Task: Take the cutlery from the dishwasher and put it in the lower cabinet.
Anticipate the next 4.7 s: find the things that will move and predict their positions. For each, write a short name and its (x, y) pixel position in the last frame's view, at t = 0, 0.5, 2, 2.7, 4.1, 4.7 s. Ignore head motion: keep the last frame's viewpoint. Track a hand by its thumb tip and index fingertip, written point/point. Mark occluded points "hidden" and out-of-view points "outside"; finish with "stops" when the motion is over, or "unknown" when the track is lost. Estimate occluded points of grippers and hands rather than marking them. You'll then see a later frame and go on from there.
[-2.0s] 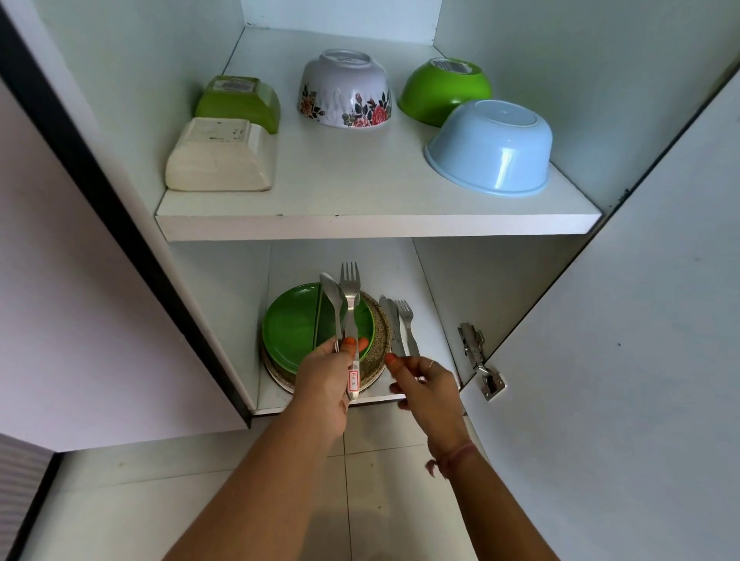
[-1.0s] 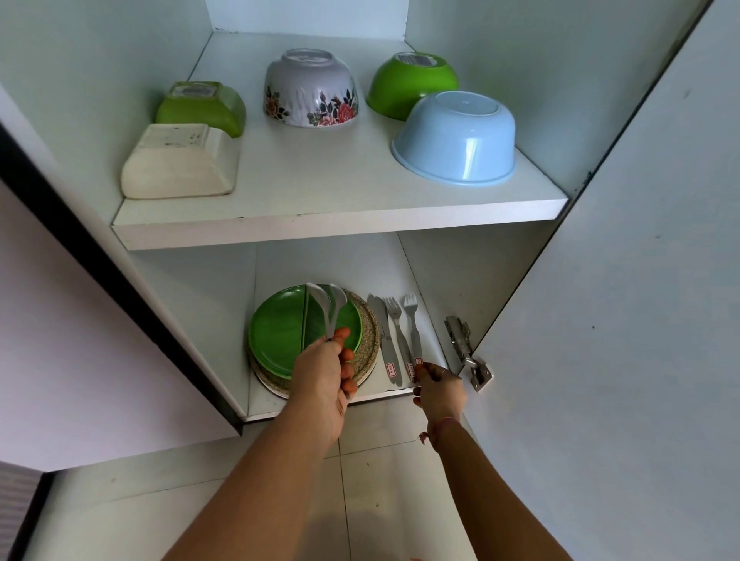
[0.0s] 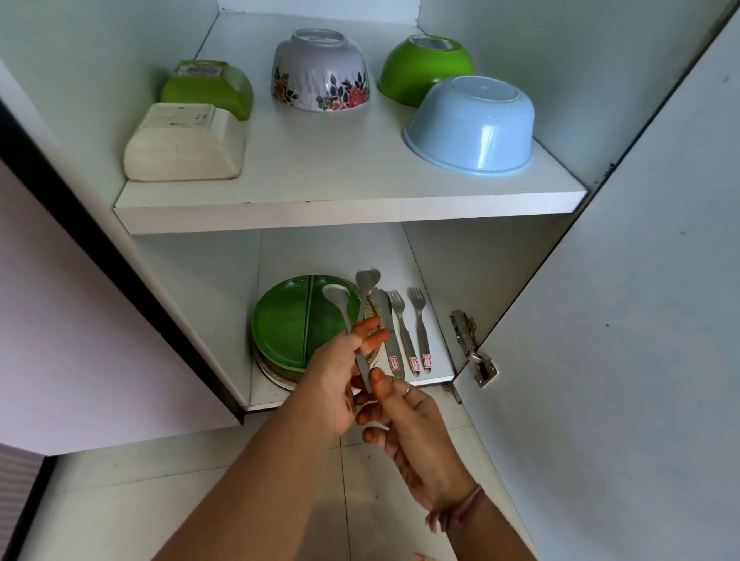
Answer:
steel spoon: (349, 329) (367, 334) (430, 321) (425, 325) (423, 331) (423, 331)
steel spoon: (362, 305) (382, 311) (344, 331) (345, 329) (408, 318) (431, 330)
left hand: (361, 332)/(386, 321) (379, 338)/(408, 330) (359, 343)/(373, 333) (363, 347)/(375, 340) (392, 351)/(402, 352) (390, 358)/(399, 351)
right hand: (371, 380)/(352, 393) (383, 368)/(363, 367) (439, 362)/(435, 356) (431, 352)/(426, 355) (414, 381)/(410, 369) (439, 363)/(435, 361)

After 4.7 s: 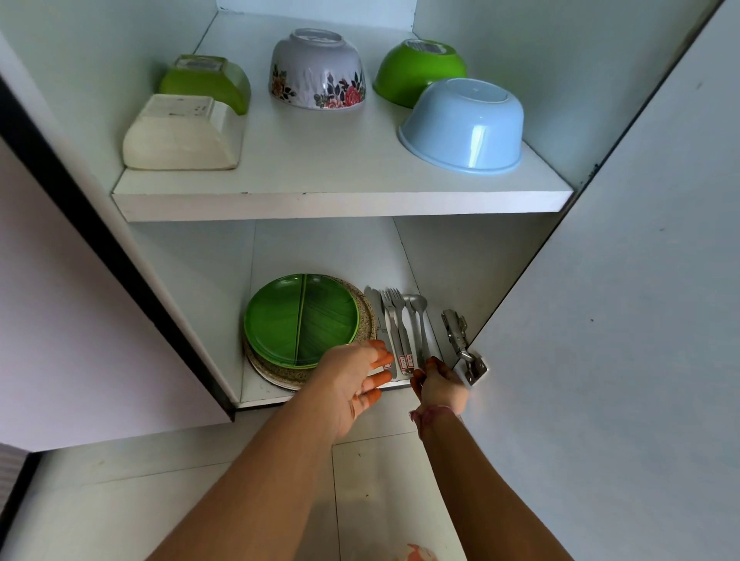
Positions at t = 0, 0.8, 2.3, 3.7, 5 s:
pale pink cabinet door: (619, 341) (619, 341) (619, 341) outside outside
left hand: (382, 355)/(391, 349) (374, 357)/(383, 351) (206, 327)/(298, 373) unknown

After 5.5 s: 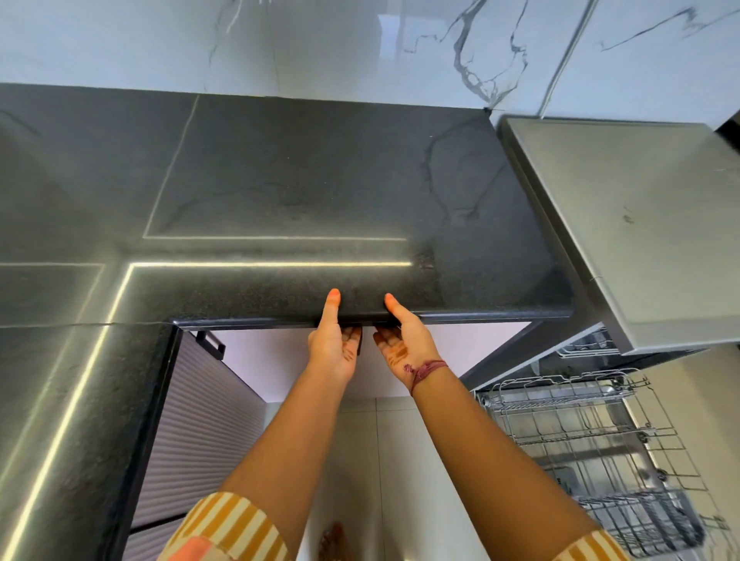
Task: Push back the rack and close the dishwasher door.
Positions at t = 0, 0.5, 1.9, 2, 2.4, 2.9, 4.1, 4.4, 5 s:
pale pink cabinet door: (434, 353) (384, 372) stops
wire dishwasher rack with cutlery basket: (601, 463) (601, 463) (601, 463) (601, 463) (601, 463) (587, 464) (523, 346) (515, 334) (514, 340)
left hand: (344, 293)/(346, 306) (423, 410)/(429, 402) outside outside outside outside (577, 381)/(575, 382) (572, 361)/(575, 365) (603, 435)/(612, 439)
right hand: (382, 300)/(379, 304) (499, 401)/(488, 402) outside outside outside outside (599, 379)/(601, 384) (590, 360)/(582, 363) (618, 439)/(615, 442)

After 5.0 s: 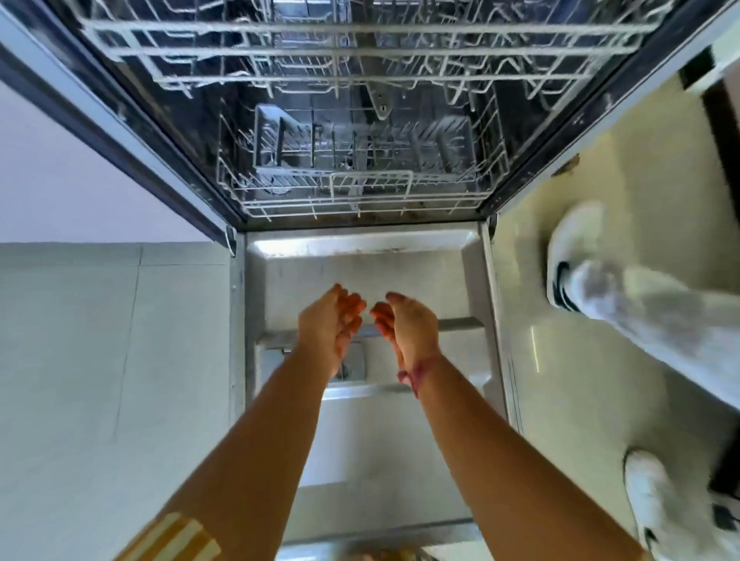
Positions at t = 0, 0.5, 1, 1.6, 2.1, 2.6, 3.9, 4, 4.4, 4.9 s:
stainless steel dishwasher door: (370, 382) (370, 382) (376, 419) (384, 431) (407, 427) (411, 299) (392, 106) (388, 110) (385, 111) (380, 108)
left hand: (343, 287)/(355, 293) outside outside/(345, 544) outside outside unknown
right hand: (388, 296)/(379, 301) outside (425, 545)/(405, 536) outside outside outside/(638, 533) unknown

